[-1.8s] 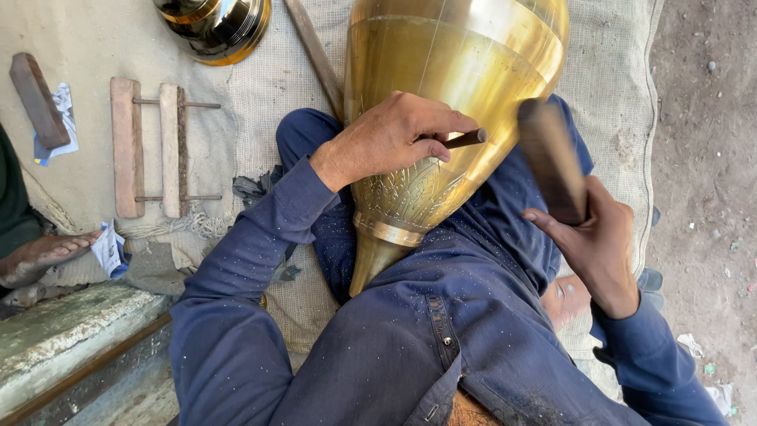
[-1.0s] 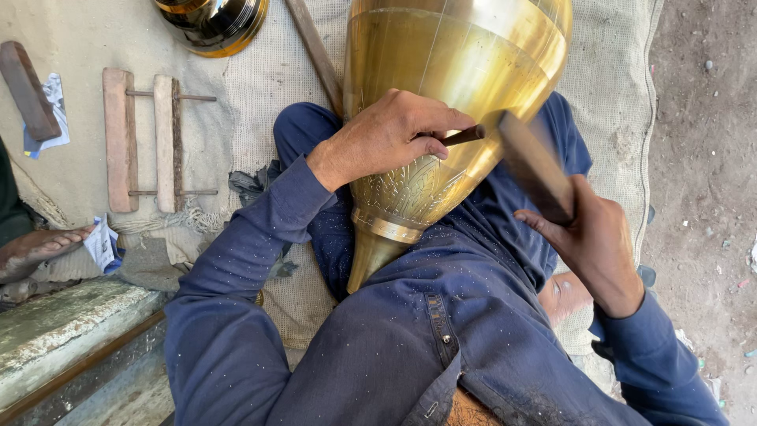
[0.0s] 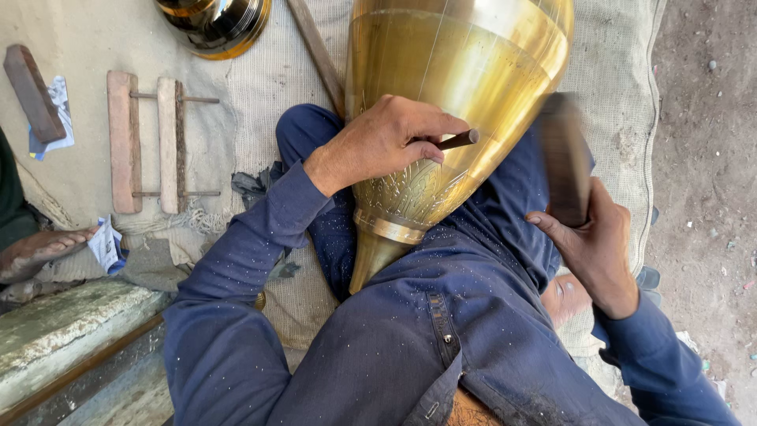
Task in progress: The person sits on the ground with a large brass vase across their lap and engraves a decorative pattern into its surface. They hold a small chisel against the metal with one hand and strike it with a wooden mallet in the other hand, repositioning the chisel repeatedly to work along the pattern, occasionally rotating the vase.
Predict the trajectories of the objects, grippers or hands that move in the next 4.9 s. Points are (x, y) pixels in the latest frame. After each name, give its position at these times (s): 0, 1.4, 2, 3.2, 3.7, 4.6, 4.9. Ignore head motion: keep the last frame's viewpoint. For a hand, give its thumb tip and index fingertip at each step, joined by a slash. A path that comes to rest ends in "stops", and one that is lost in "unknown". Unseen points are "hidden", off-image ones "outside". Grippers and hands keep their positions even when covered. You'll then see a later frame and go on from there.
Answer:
small dark metal chisel: (454, 142) (443, 147) (434, 127) (474, 133) (471, 136) (466, 137) (465, 139)
dark wooden mallet stick: (565, 163) (540, 175) (540, 165) (552, 166) (610, 171) (592, 173) (540, 177)
left hand: (445, 160)/(469, 128) (434, 167)/(452, 134) (436, 149)/(451, 115) (462, 154)/(489, 113) (461, 156)/(492, 120) (452, 154)/(479, 119) (453, 159)/(478, 124)
right hand: (523, 215)/(560, 198) (516, 229)/(557, 205) (512, 229)/(555, 183) (539, 220)/(598, 164) (540, 218)/(615, 160) (535, 229)/(593, 179) (531, 227)/(592, 172)

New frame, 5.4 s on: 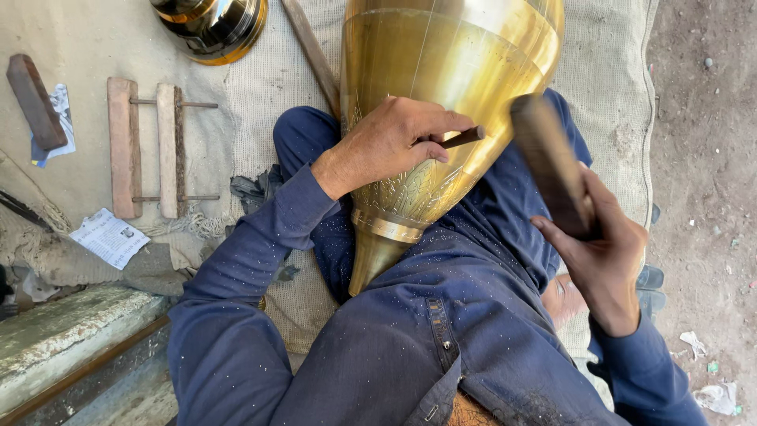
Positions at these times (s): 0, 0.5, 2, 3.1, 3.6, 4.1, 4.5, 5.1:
small dark metal chisel: (459, 138) (457, 141) (444, 147) (431, 139) (460, 98) (469, 107) stops
dark wooden mallet stick: (554, 167) (586, 169) (552, 167) (534, 166) (528, 159) (619, 114) (614, 120) (577, 125)
left hand: (449, 158)/(476, 121) (448, 161)/(475, 122) (437, 166)/(460, 131) (427, 160)/(447, 123) (455, 123)/(477, 77) (461, 128)/(489, 79) (458, 129)/(486, 85) (453, 131)/(481, 86)
right hand: (535, 224)/(579, 173) (533, 220)/(588, 166) (532, 222)/(571, 168) (528, 223)/(565, 159) (525, 204)/(564, 145) (554, 180)/(600, 130) (552, 188)/(609, 127) (553, 184)/(611, 122)

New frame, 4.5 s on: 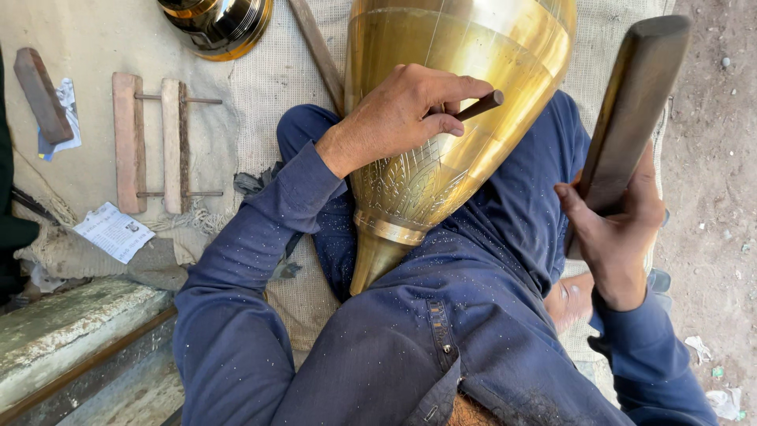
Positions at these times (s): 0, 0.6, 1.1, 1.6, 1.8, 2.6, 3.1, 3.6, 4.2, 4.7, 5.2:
small dark metal chisel: (474, 109) (470, 110) (469, 111) (468, 113) (466, 115) (462, 120) (458, 124) (455, 125) (448, 131) (377, 109) (423, 119)
dark wooden mallet stick: (625, 124) (586, 129) (615, 124) (546, 143) (545, 148) (587, 138) (608, 140) (550, 154) (609, 149) (568, 197) (516, 176)
left hand: (463, 130)/(493, 86) (458, 133)/(488, 87) (456, 134)/(483, 91) (455, 137)/(482, 95) (456, 137)/(483, 94) (451, 142)/(475, 99) (448, 144)/(474, 102) (444, 144)/(470, 106) (440, 151)/(463, 114) (387, 127)/(385, 98) (424, 144)/(432, 107)
right hand: (558, 192)/(619, 131) (559, 189)/(621, 127) (558, 191)/(611, 133) (552, 195)/(594, 136) (553, 198)/(596, 141) (554, 197)/(610, 136) (555, 198)/(598, 140) (548, 204)/(587, 144) (550, 206)/(606, 146) (514, 224)/(528, 217) (507, 219)/(538, 209)

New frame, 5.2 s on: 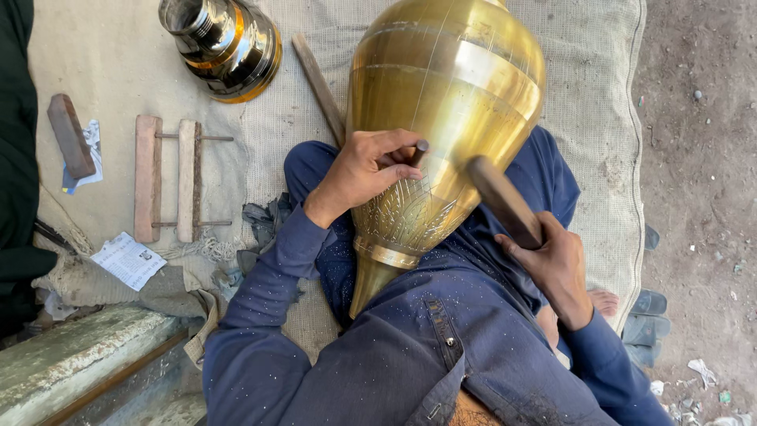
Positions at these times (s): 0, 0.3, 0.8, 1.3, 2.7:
small dark metal chisel: (418, 154) (432, 164) (437, 169) (434, 169) (427, 171)
dark wooden mallet stick: (506, 202) (521, 199) (522, 187) (552, 181) (513, 188)
left hand: (419, 175)/(425, 143) (426, 181)/(444, 149) (431, 184)/(451, 153) (430, 184)/(448, 155) (423, 189)/(439, 158)
right hand: (499, 243)/(528, 233) (507, 232)/(535, 222) (511, 229)/(553, 222) (514, 220)/(538, 206) (508, 229)/(545, 213)

